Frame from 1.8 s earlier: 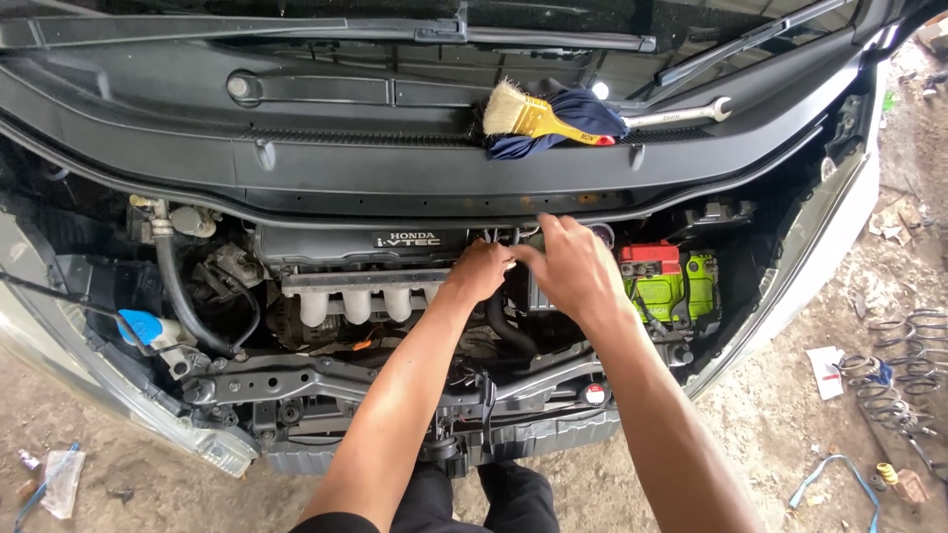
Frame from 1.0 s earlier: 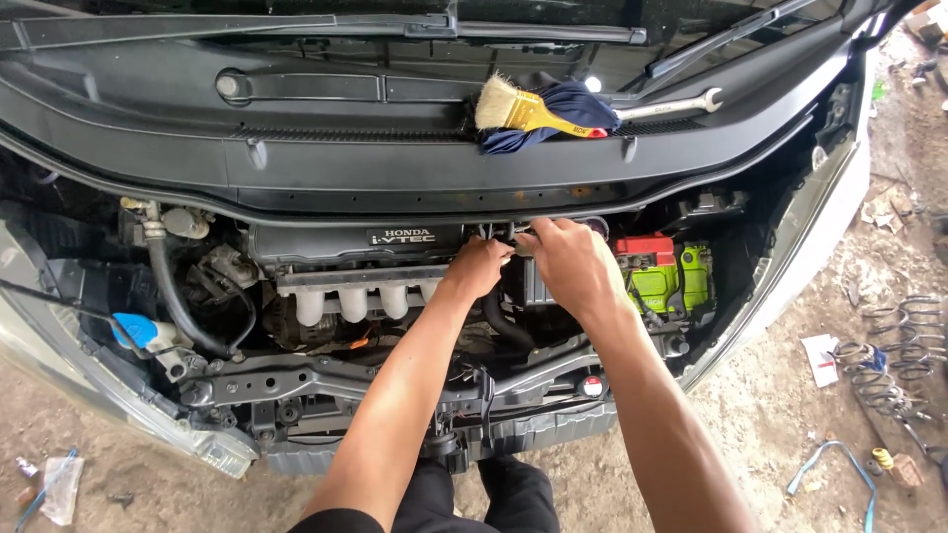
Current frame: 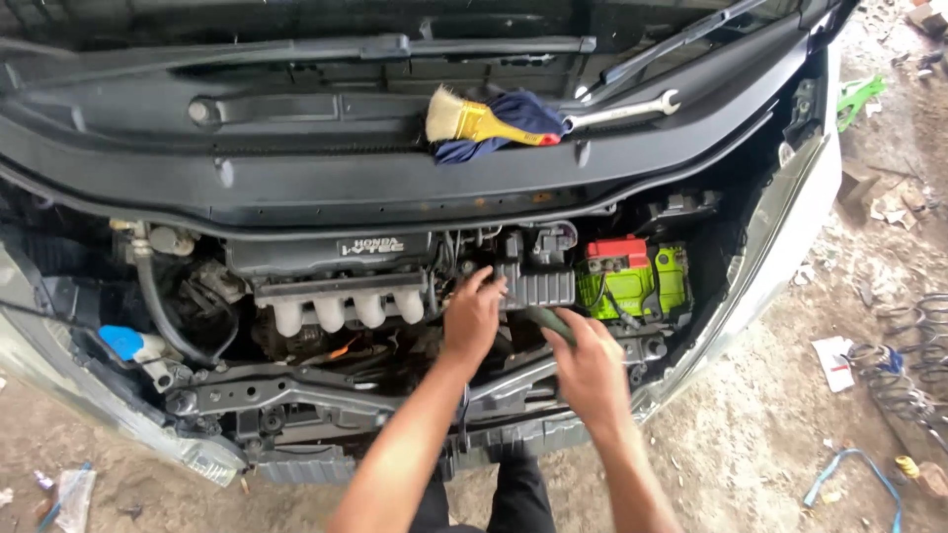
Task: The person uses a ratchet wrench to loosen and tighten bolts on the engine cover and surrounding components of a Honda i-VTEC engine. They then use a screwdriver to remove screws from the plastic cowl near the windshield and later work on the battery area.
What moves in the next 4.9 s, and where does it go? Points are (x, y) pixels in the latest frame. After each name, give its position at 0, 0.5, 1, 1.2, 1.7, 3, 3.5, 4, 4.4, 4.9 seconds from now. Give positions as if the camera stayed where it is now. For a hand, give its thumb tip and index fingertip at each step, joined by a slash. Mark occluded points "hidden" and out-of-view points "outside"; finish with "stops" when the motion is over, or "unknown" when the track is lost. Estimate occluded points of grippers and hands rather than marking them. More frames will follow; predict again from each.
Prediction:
green-handled screwdriver: (542, 317) (604, 278) (604, 261) (601, 252) (595, 230) (596, 238) (593, 241) (595, 252) (632, 242) (618, 235)
left hand: (493, 297)/(501, 280) (552, 264)/(542, 248) (545, 255)/(540, 244) (547, 251)/(542, 243) (545, 252)/(541, 245) (543, 256)/(542, 243) (552, 260)/(553, 250) (549, 258)/(545, 246) (565, 241)/(555, 225) (561, 240)/(556, 231)
right hand: (545, 335)/(558, 317) (608, 300)/(610, 278) (604, 276)/(609, 257) (596, 264)/(605, 246) (589, 242)/(598, 227) (594, 255)/(599, 238) (588, 257)/(598, 246) (596, 270)/(592, 245) (629, 249)/(634, 236) (613, 238)/(624, 233)

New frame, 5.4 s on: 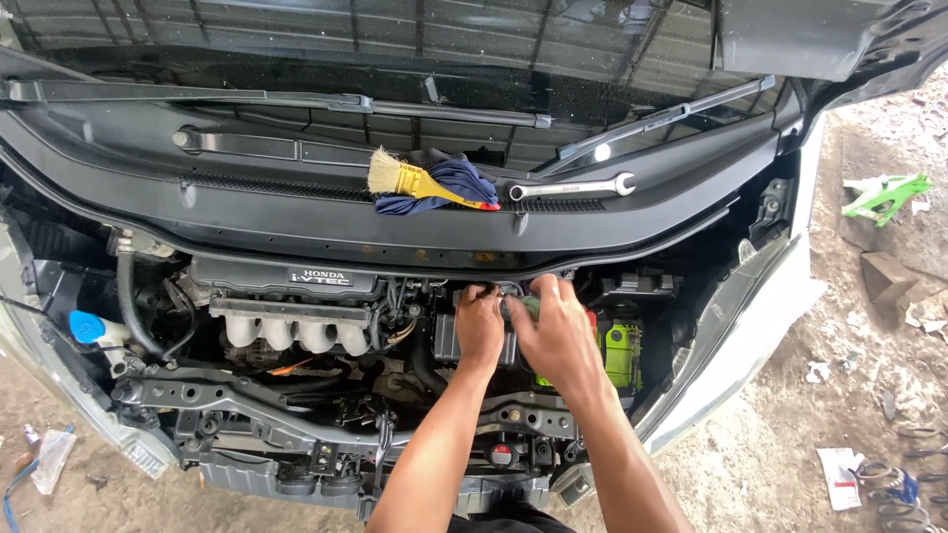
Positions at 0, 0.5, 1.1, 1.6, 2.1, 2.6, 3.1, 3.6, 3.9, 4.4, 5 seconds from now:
green-handled screwdriver: (527, 303) (525, 307) (517, 308) (533, 303) (528, 309) (530, 309) (532, 307) (543, 357) (604, 416) (673, 377) (792, 288)
left hand: (496, 300)/(496, 288) (495, 299)/(495, 287) (494, 300)/(497, 287) (495, 298)/(501, 286) (494, 300)/(500, 286) (500, 298)/(499, 283) (506, 302)/(496, 283) (511, 325)/(500, 295) (551, 372)/(546, 337) (595, 355)/(589, 343) (700, 280)/(693, 268)
right hand: (510, 304)/(533, 291) (511, 303)/(531, 303) (510, 318)/(518, 300) (519, 299)/(537, 297) (518, 312)/(531, 303) (513, 315)/(536, 302) (525, 315)/(535, 299) (546, 351)/(546, 350) (601, 429)/(611, 411) (671, 396)/(672, 372) (793, 303)/(814, 278)

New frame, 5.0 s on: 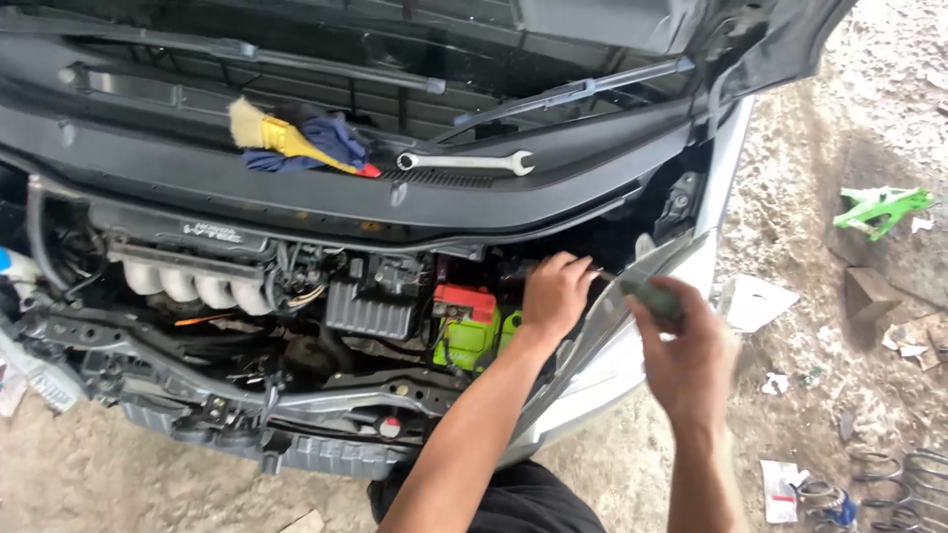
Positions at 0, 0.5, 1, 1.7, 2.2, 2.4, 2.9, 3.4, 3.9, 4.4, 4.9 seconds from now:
green-handled screwdriver: (634, 289) (775, 201) (782, 191) (770, 174) (801, 177) (803, 186) (814, 176) (821, 160) (805, 156) (828, 145) (818, 158)
left hand: (595, 273)/(591, 260) (693, 203)/(689, 188) (694, 197)/(686, 189) (691, 197)/(689, 188) (698, 199)/(697, 186) (701, 203)/(701, 193) (706, 199)/(700, 189) stops
right hand: (632, 305)/(656, 279) (774, 210)/(806, 185) (768, 199)/(800, 179) (755, 163)/(779, 169) (777, 170)/(801, 166) (784, 189)/(797, 178) (798, 179)/(810, 164) (803, 153)/(819, 159) (808, 154)/(805, 151) (819, 132)/(824, 141) (809, 151)/(828, 167)

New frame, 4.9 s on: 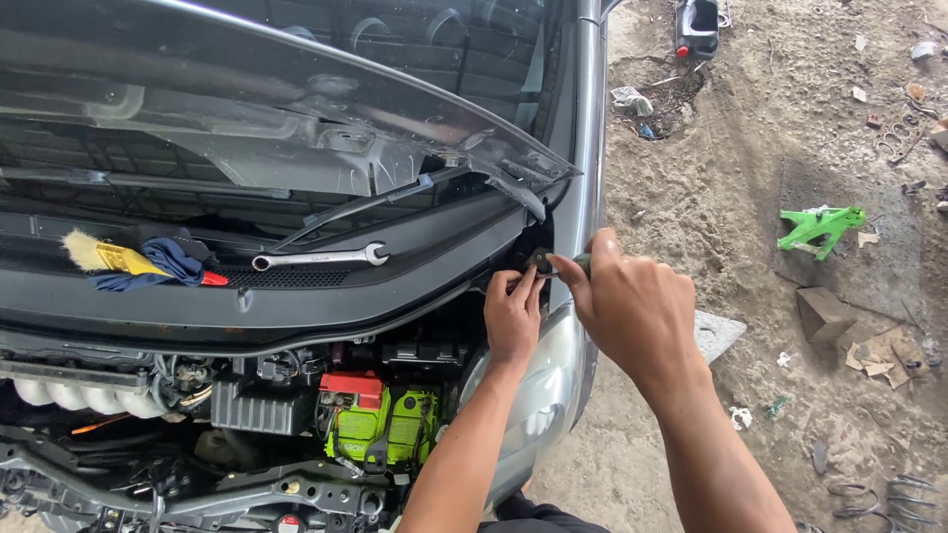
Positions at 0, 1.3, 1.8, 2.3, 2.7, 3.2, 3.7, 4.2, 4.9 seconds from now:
green-handled screwdriver: (576, 264) (591, 270) (590, 258) (571, 247) (570, 238) (567, 243) (573, 240) (568, 247) (576, 241)
left hand: (541, 281)/(536, 267) (544, 276)/(543, 263) (544, 263)/(542, 252) stops
right hand: (557, 262)/(595, 268) (573, 274)/(592, 268) (566, 260)/(598, 260) (569, 224)/(598, 237) (558, 228)/(575, 222) (573, 217)/(596, 229) (574, 228)/(577, 215) (569, 219)/(593, 217) (568, 235)/(587, 203)

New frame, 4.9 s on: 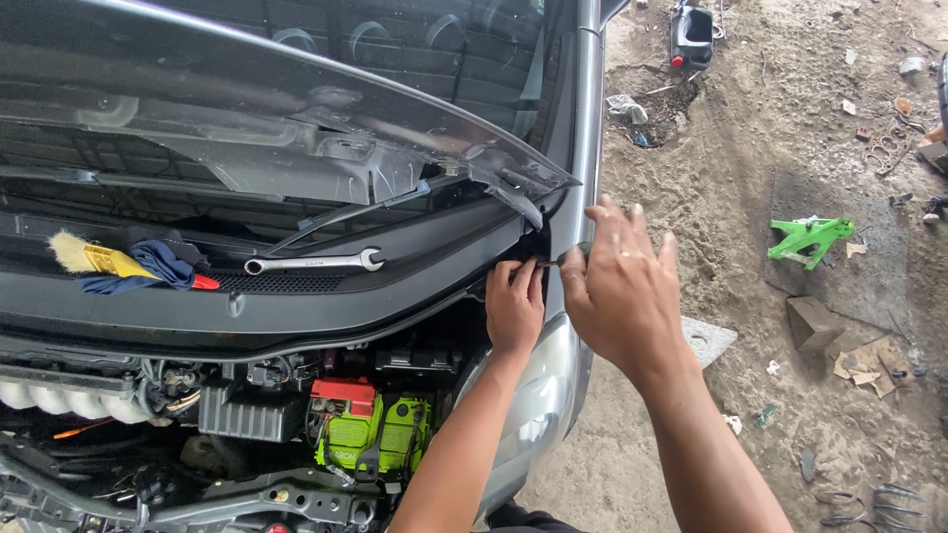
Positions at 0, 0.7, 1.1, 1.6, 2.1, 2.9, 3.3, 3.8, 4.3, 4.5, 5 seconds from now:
green-handled screwdriver: (576, 253) (571, 258) (571, 261) (568, 261) (568, 263) (582, 258) (575, 264) (577, 275) (582, 277) (566, 307) (437, 515)
left hand: (539, 271)/(534, 262) (540, 271)/(536, 261) (540, 271)/(535, 261) (539, 271)/(534, 261) (539, 270)/(535, 260) (540, 270)/(535, 260) (540, 271)/(535, 261) (541, 272)/(536, 261) (541, 272)/(537, 259) (540, 276)/(538, 261) (438, 423)/(444, 401)
right hand: (568, 248)/(588, 215) (580, 245)/(591, 216) (578, 238)/(604, 211) (578, 242)/(598, 208) (571, 237)/(602, 214) (561, 250)/(583, 230) (559, 254)/(596, 215) (559, 275)/(605, 196) (544, 274)/(597, 235) (535, 307)/(560, 286) (418, 521)/(422, 491)

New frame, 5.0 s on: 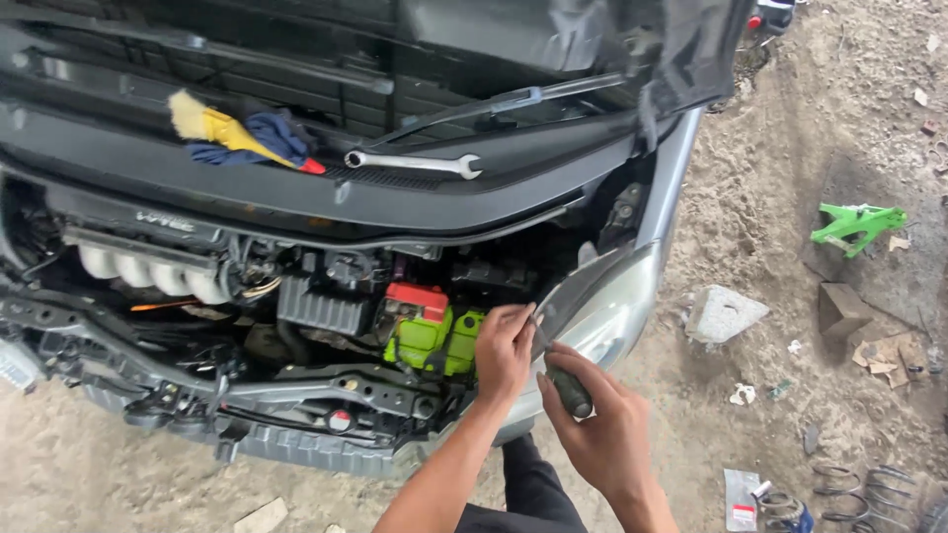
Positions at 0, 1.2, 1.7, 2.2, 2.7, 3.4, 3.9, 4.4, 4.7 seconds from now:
green-handled screwdriver: (563, 381) (424, 421) (416, 407) (404, 411) (386, 418) (390, 381) (380, 387) (367, 398) (372, 396)
left hand: (528, 323)/(534, 304) (412, 388)/(407, 379) (408, 385)/(406, 381) (399, 394)/(407, 383) (401, 394)/(410, 382) (403, 391)/(399, 393) (393, 390)/(400, 387) (394, 385)/(397, 393) (397, 383)/(390, 407)
right hand: (544, 384)/(549, 359) (421, 435)/(421, 408) (413, 409)/(419, 395) (398, 414)/(410, 401) (381, 425)/(392, 410) (381, 393)/(402, 390) (358, 402)/(385, 393) (354, 402)/(379, 386) (348, 396)/(381, 390)

